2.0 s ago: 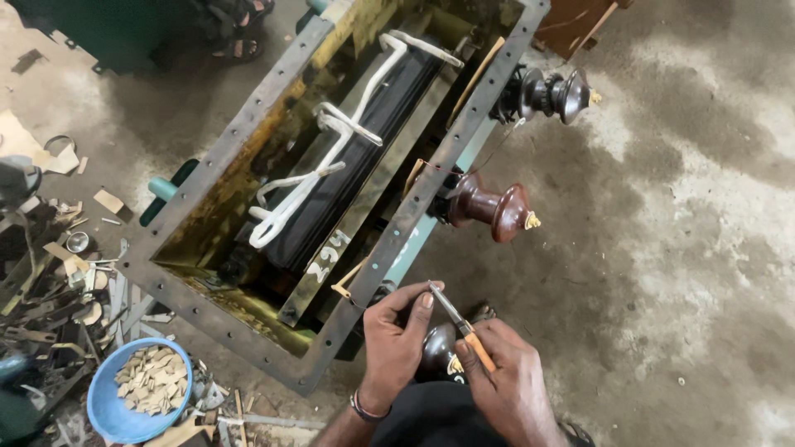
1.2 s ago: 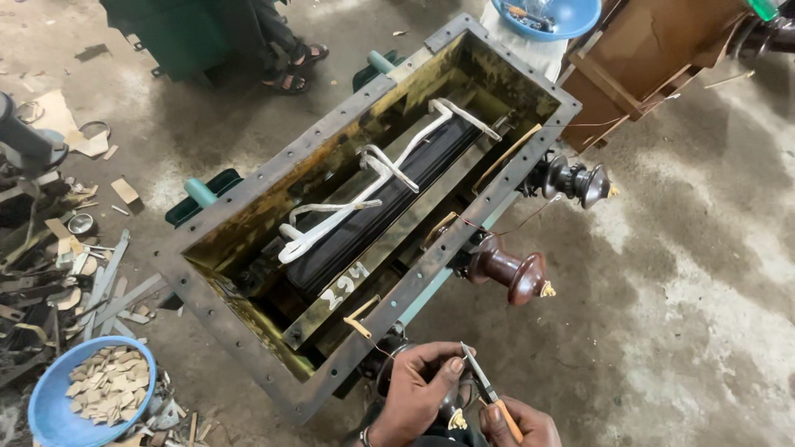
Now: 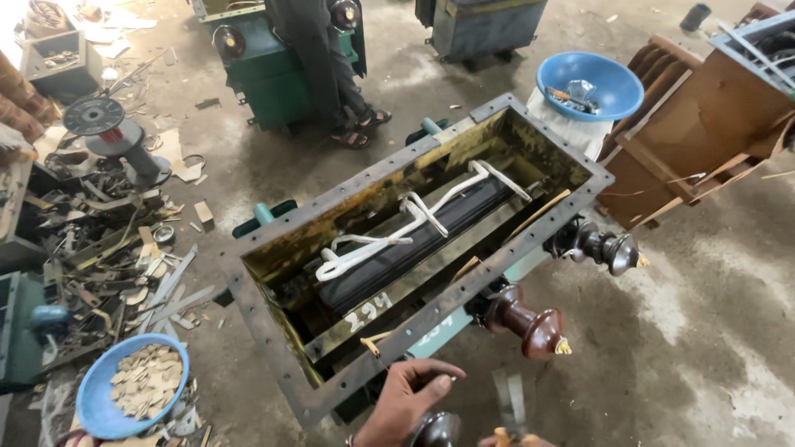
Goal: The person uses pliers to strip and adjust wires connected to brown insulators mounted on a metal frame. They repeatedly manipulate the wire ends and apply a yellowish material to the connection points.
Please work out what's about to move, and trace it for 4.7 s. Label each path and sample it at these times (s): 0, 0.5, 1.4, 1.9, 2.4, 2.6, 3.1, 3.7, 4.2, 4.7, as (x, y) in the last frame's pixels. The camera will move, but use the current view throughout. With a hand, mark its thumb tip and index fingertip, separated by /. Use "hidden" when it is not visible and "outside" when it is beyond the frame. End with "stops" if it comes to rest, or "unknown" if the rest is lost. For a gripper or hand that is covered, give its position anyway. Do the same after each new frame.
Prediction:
orange-handled needle-nose pliers: (513, 425) (529, 413) (469, 420) (472, 419) (471, 418) (465, 422) (467, 430) (479, 413) (472, 414) (481, 416)
left hand: (450, 381)/(459, 376) (455, 367)/(455, 365) (434, 376)/(443, 363) (437, 374)/(445, 362) (433, 374)/(440, 367) (433, 371)/(438, 367) (433, 377)/(436, 374) (424, 361)/(438, 354) (435, 365)/(445, 363) (450, 366)/(453, 366)
right hand: (489, 426)/(493, 420) (534, 438)/(520, 429) (471, 439)/outside (472, 436)/outside (473, 430)/outside (469, 436)/(449, 442) (481, 441)/outside (478, 432)/(462, 436) (474, 436)/(472, 442) (489, 429)/outside

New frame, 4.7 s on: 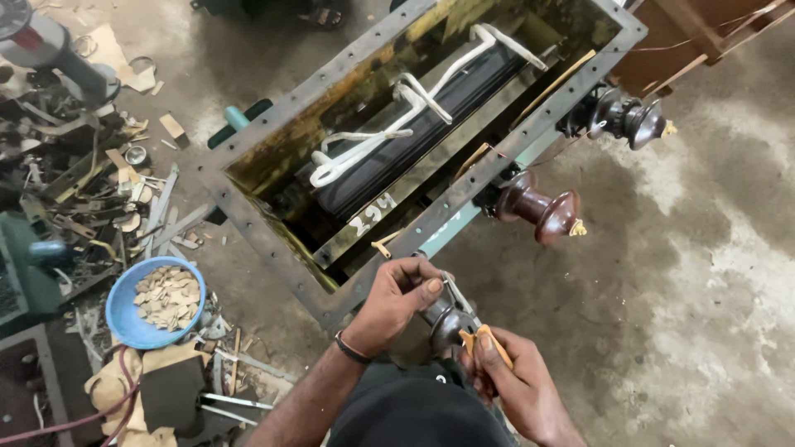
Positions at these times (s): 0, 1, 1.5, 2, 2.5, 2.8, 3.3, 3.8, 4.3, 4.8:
orange-handled needle-nose pliers: (475, 325) (501, 333) (503, 336) (506, 339) (497, 337) (482, 334) (480, 332) (481, 337) (493, 339) (489, 342)
thin copper lead wire with looped end: (442, 278) (473, 283) (480, 290) (477, 289) (475, 285) (446, 276) (443, 279) (450, 286) (445, 280) (443, 289)
left hand: (438, 282)/(442, 281) (472, 287)/(481, 286) (477, 292)/(482, 293) (479, 293)/(485, 293) (475, 285)/(483, 278) (454, 277)/(470, 262) (453, 282)/(463, 279) (463, 287)/(470, 286) (456, 285)/(471, 274) (460, 297)/(467, 297)
right hand: (483, 338)/(470, 363) (499, 346)/(504, 363) (529, 342)/(523, 375) (507, 349)/(510, 368) (503, 352)/(481, 363) (486, 348)/(473, 353) (483, 340)/(476, 368) (484, 350)/(475, 383) (496, 355)/(495, 357) (490, 354)/(494, 370)

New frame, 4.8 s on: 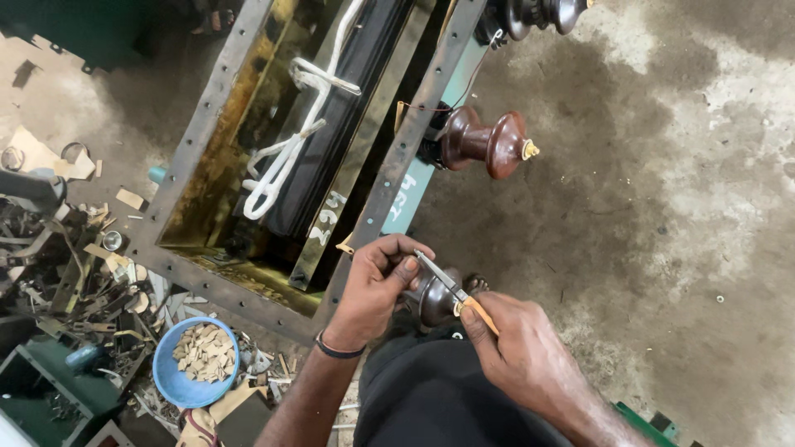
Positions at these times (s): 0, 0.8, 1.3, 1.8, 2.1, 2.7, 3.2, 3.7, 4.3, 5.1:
orange-handled needle-nose pliers: (461, 296) (544, 280) (594, 276) (610, 265) (606, 270) (562, 292) (555, 284) (527, 233) (491, 212) (478, 226)
brass terminal bolt: (457, 313) (457, 313) (457, 313) (464, 320) (461, 312) (462, 305) (471, 335) (479, 283) (470, 275) (460, 288)
thin copper lead wire with looped end: (415, 253) (338, 269) (365, 292) (362, 269) stops
left hand: (421, 260)/(430, 257) (324, 291)/(347, 293) (421, 330)/(417, 335) (468, 330)/(469, 312) (460, 326)/(463, 316) (523, 327)/(523, 314) (510, 329)/(496, 318) (494, 287)/(475, 284) (480, 284)/(458, 284) (465, 300)/(449, 307)
right hand: (463, 308)/(476, 320) (553, 298)/(541, 299) (580, 278)/(572, 280) (591, 262)/(585, 250) (582, 260)/(578, 258) (535, 289)/(538, 286) (523, 295)/(527, 287) (513, 269)/(508, 261) (485, 254)/(475, 246) (469, 266)/(460, 263)

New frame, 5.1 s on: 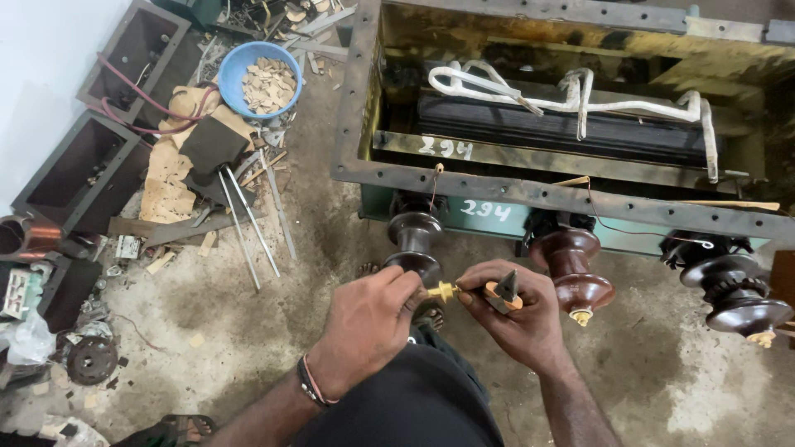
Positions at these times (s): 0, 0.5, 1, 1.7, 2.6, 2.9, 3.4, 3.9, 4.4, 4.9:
orange-handled needle-nose pliers: (504, 292) (508, 290) (503, 293) (498, 226) (473, 248) (464, 250) (453, 252) stops
brass terminal bolt: (437, 292) (433, 291) (429, 294) (416, 223) (413, 231) (402, 252) (403, 254) (409, 261) (399, 270) (411, 274)
thin copper lead wire with looped end: (434, 192) (434, 192) (434, 192) (426, 196) (421, 199) (420, 204) stops
left hand: (430, 299)/(415, 287) (427, 303)/(412, 290) (421, 299)/(408, 292) (427, 234)/(430, 224) (415, 251)/(417, 226) (391, 263)/(392, 251) (392, 271)/(388, 250) (399, 280)/(394, 257) (403, 281)/(382, 270) (405, 285)/(395, 281)
right hand: (461, 295)/(462, 285) (461, 292)/(462, 280) (457, 292)/(460, 281) (451, 240)/(452, 226) (435, 248)/(437, 231) (424, 248)/(427, 233) (425, 249)/(432, 240) (422, 245)/(444, 255) stops

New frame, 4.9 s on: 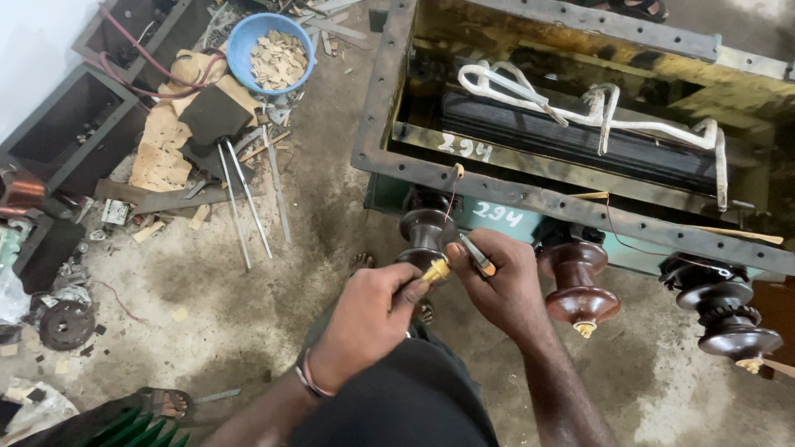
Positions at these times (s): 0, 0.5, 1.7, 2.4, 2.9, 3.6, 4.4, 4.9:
orange-handled needle-nose pliers: (477, 255) (473, 257) (448, 262) (443, 266) (445, 273) (452, 287) (448, 274) (441, 277)
left hand: (426, 285)/(415, 279) (423, 282)/(408, 272) (416, 274)/(431, 241) (414, 274)/(429, 240) (412, 277)/(423, 242) (435, 290)/(428, 305) (416, 273)/(427, 243) (416, 281)/(433, 258)
right hand: (448, 247)/(462, 258) (446, 250)/(462, 259) (438, 270)/(439, 222) (439, 275)/(443, 218) (438, 284)/(441, 268) (449, 301)/(458, 295) (440, 283)/(439, 254) (436, 284)/(437, 265)

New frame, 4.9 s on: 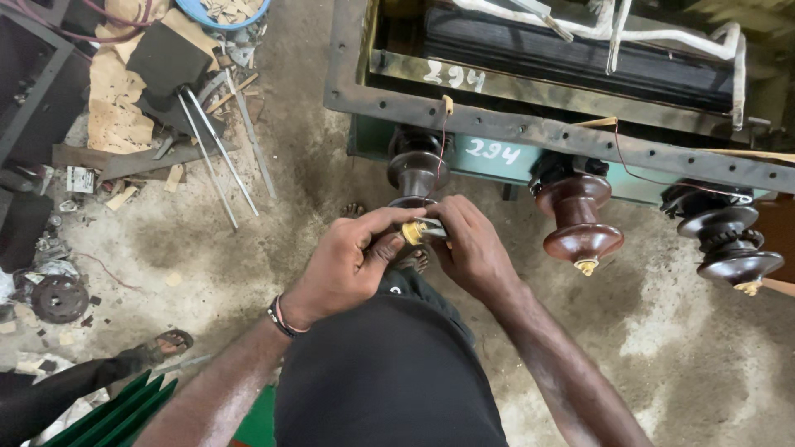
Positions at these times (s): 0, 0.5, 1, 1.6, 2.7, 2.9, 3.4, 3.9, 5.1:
orange-handled needle-nose pliers: (434, 228) (425, 232) (437, 249) (486, 256) (602, 366) (611, 364) (656, 307) (708, 275) (683, 235)
brass terminal bolt: (411, 232) (395, 241) (417, 247) (386, 251) hidden hidden (428, 146) stops
brass terminal bolt: (586, 266) (586, 266) (586, 266) (586, 266) (572, 301) (558, 299) (606, 269) (647, 258) (653, 238)
thin copper lead wire with looped end: (442, 151) (444, 157) (448, 169) (412, 189) hidden hidden (422, 117) stops
left hand: (405, 237)/(423, 209) (397, 232)/(402, 266) (413, 257)/(410, 249) (388, 264)/(375, 245) (571, 328)/(603, 320) (581, 320)/(588, 315) (597, 264)/(606, 244) (646, 251)/(643, 239) (676, 237)/(673, 226)
right hand: (429, 236)/(428, 215) (429, 238)/(428, 225) (445, 258)/(442, 247) (481, 262)/(487, 255) (576, 342)/(580, 344) (581, 340)/(578, 339) (617, 290)/(622, 286) (665, 267)/(673, 260) (655, 242)/(658, 233)

